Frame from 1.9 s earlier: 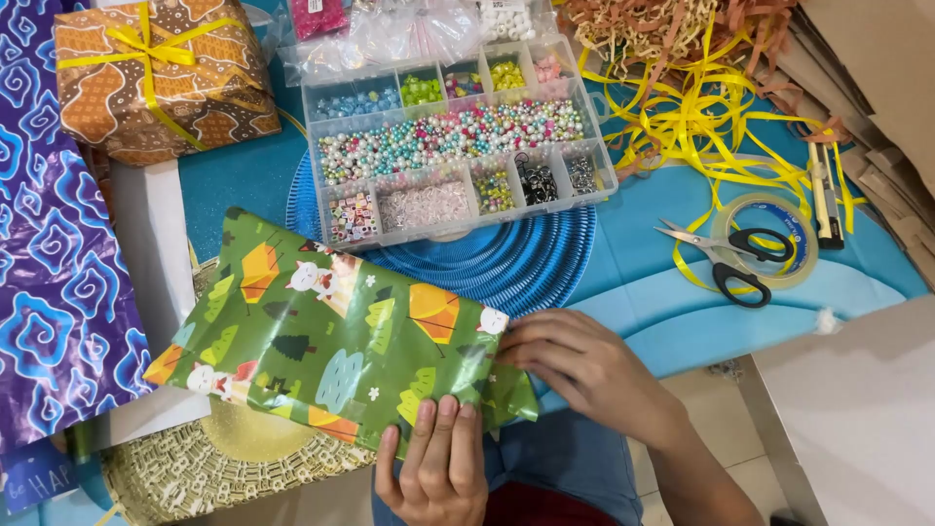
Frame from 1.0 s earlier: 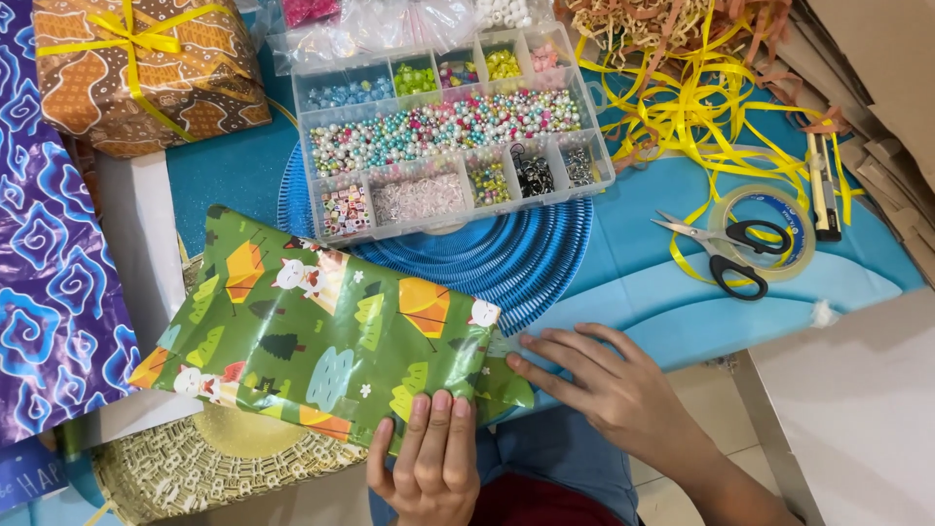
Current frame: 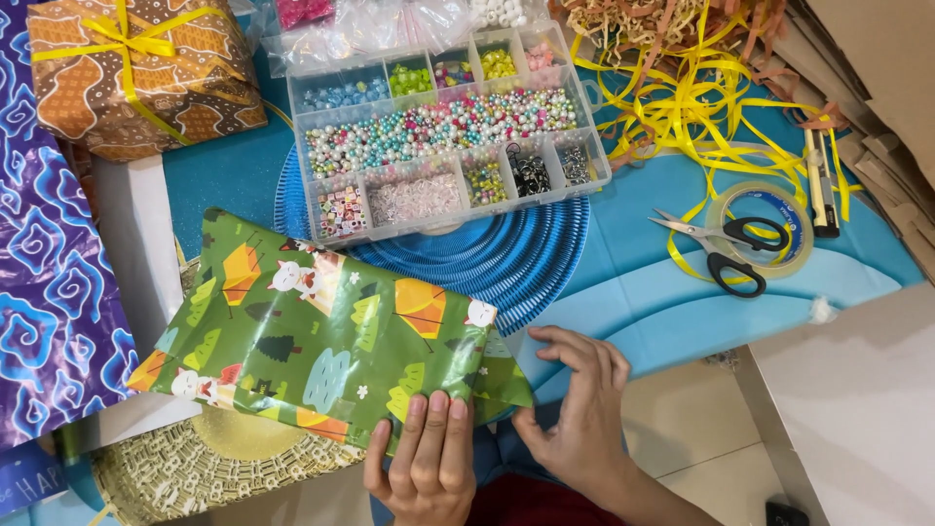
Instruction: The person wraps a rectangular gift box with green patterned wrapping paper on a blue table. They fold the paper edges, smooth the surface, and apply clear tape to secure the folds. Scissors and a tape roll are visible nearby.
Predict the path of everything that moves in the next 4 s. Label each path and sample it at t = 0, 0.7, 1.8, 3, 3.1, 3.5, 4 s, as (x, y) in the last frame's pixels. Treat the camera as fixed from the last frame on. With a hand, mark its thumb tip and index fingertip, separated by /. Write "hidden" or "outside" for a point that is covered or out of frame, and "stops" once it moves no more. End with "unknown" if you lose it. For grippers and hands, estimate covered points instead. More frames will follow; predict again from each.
gift box in green patterned paper: (333, 338) (301, 341) (315, 412) (274, 464) (284, 478) (235, 481) (258, 428)
left hand: (458, 398)/(459, 410) (460, 403)/(458, 409) (466, 444)/(462, 438) (484, 475)/(481, 468) (484, 479)/(485, 472) (469, 447)/(454, 420) (469, 432)/(449, 408)
right hand: (526, 399)/(543, 359) (559, 377)/(504, 369) (519, 431)/(503, 417) (512, 451)/(499, 447) (517, 459)/(506, 451) (483, 431)/(483, 418) (476, 411)/(486, 392)

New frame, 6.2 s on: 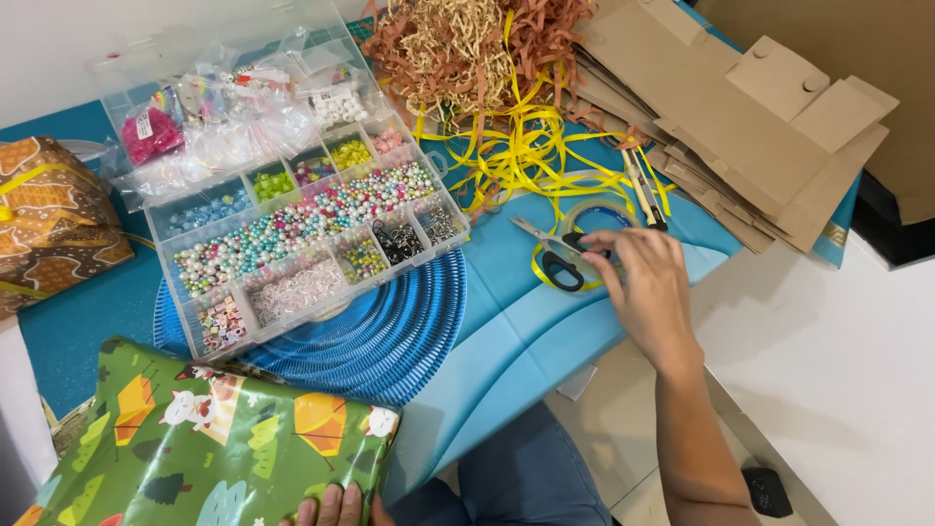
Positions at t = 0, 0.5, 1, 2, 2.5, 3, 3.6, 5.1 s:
gift box in green patterned paper: hidden (232, 451) (221, 470) stops
black-handled scissors: (558, 250) (497, 290) (497, 290) (497, 290) (497, 290) (497, 290) (503, 287) (589, 460)
roll of clear tape: (600, 231) (599, 234) (533, 349) (501, 448) (518, 479) (520, 507) (511, 522) (477, 524)
right hand: (582, 263)/(585, 244) (564, 264)/(582, 238) (558, 399)/(560, 372) (549, 473)/(537, 413) (537, 467)/(531, 451) (566, 461)/(558, 458) (526, 315)/(526, 271) outside/(586, 449)

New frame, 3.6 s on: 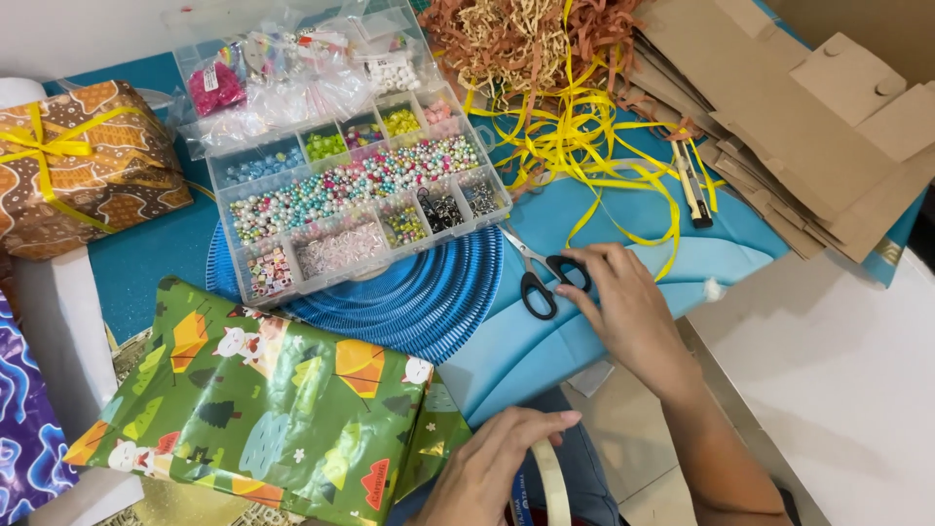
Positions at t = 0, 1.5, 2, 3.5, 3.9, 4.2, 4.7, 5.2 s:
black-handled scissors: (541, 266) (617, 438) (607, 438) (558, 277) stops
roll of clear tape: (538, 485) (508, 480) (521, 485) (633, 228) (616, 229) stops
left hand: outside/(575, 412) outside/(542, 404) outside/(551, 405) (569, 486)/(542, 396) (552, 473)/(542, 428) (538, 498)/(540, 465) (443, 524)/(395, 482) (409, 454)/(400, 428)
right hand: (561, 296)/(564, 253) (638, 505)/(613, 429) (619, 458)/(610, 435) (637, 243)/(643, 219) (544, 438)/(532, 429) (549, 478)/(536, 479) (526, 495)/(521, 487) (482, 444)/(485, 449)

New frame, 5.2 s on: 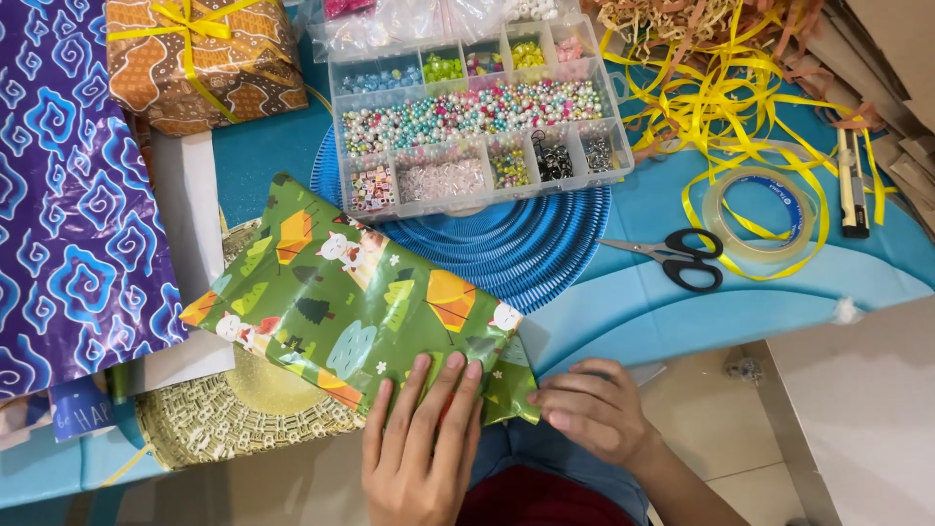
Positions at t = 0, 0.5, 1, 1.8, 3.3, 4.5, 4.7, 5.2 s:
left hand: (479, 395)/(476, 368) (484, 397)/(477, 373) (487, 414)/(475, 423) (477, 386)/(465, 375) stops
right hand: (544, 405)/(552, 411) (524, 403)/(522, 398) (480, 372)/(528, 340) (481, 371)/(486, 323) (487, 375)/(493, 367) (506, 374)/(498, 342) (494, 371)/(490, 359) (497, 371)/(501, 369)

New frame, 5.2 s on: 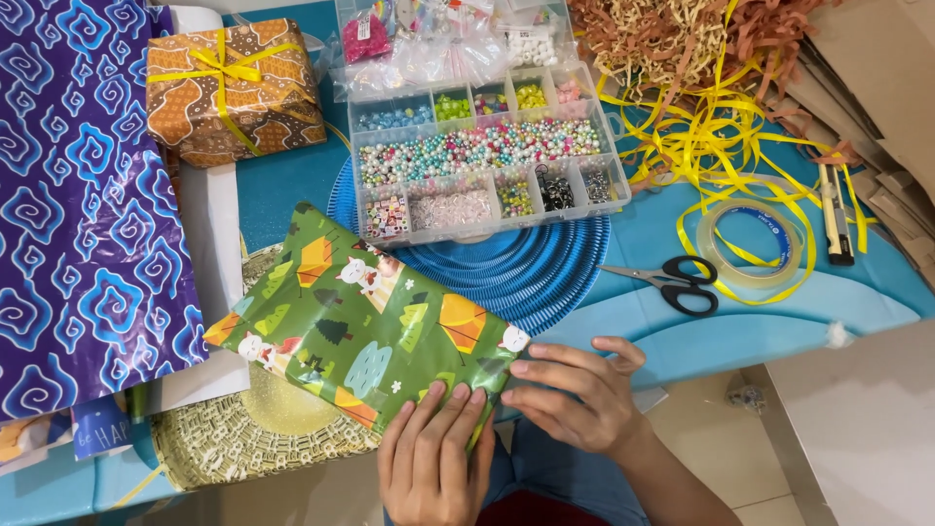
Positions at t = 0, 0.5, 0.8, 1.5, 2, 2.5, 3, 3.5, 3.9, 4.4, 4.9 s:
gift box in green patterned paper: (370, 329) (370, 330) (368, 337) (437, 403) (475, 379) (471, 358) (471, 352) (473, 352) (471, 351) (464, 356) (457, 355)
left hand: (487, 411)/(479, 396) (490, 408)/(481, 398) (501, 454)/(442, 415) (353, 482)/(385, 337) (463, 394)/(432, 302) (516, 450)/(465, 314) (559, 447)/(516, 299) (561, 439)/(515, 295) (553, 473)/(519, 312) (551, 462)/(540, 355) (527, 425)/(533, 340)
right hand: (508, 393)/(512, 392) (500, 393)/(510, 360) (514, 346)/(494, 309) (571, 409)/(606, 326) (625, 358)/(646, 304) (612, 368)/(629, 335) (600, 326)/(607, 276) (609, 325)/(635, 258) (588, 292)/(607, 267) (555, 301)/(572, 280) (553, 428)/(549, 372)

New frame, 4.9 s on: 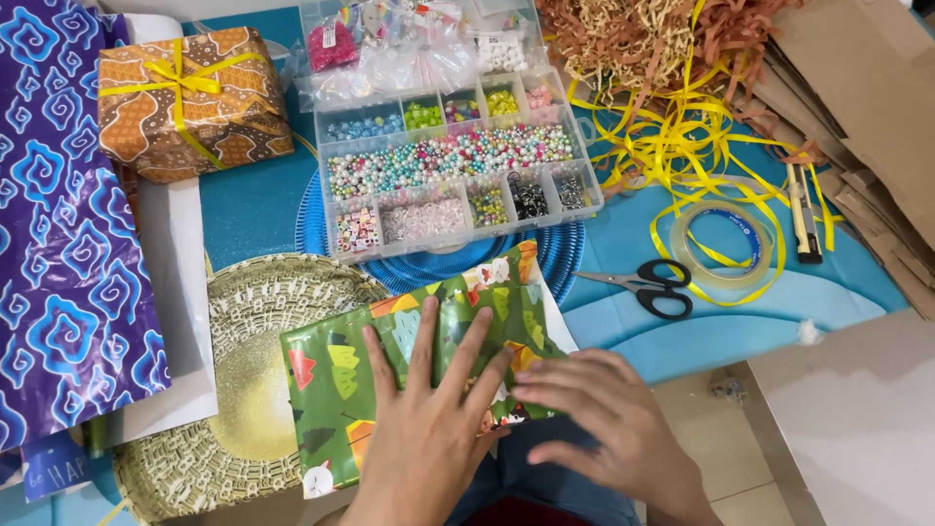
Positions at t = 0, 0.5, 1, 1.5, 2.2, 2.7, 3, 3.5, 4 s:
left hand: (505, 435)/(508, 350) (525, 441)/(500, 346) (524, 442)/(506, 360) (523, 439)/(508, 359) (522, 440)/(501, 358) (538, 440)/(491, 328) (545, 441)/(490, 339) (517, 425)/(507, 392) (513, 427)/(505, 406)
right hand: (528, 440)/(524, 383) (556, 407)/(537, 370) (505, 283)/(469, 234) (501, 268)/(497, 257) (518, 269)/(506, 250) (526, 391)/(490, 323) (513, 372)/(481, 307) (519, 427)/(519, 390) (518, 438)/(523, 404)

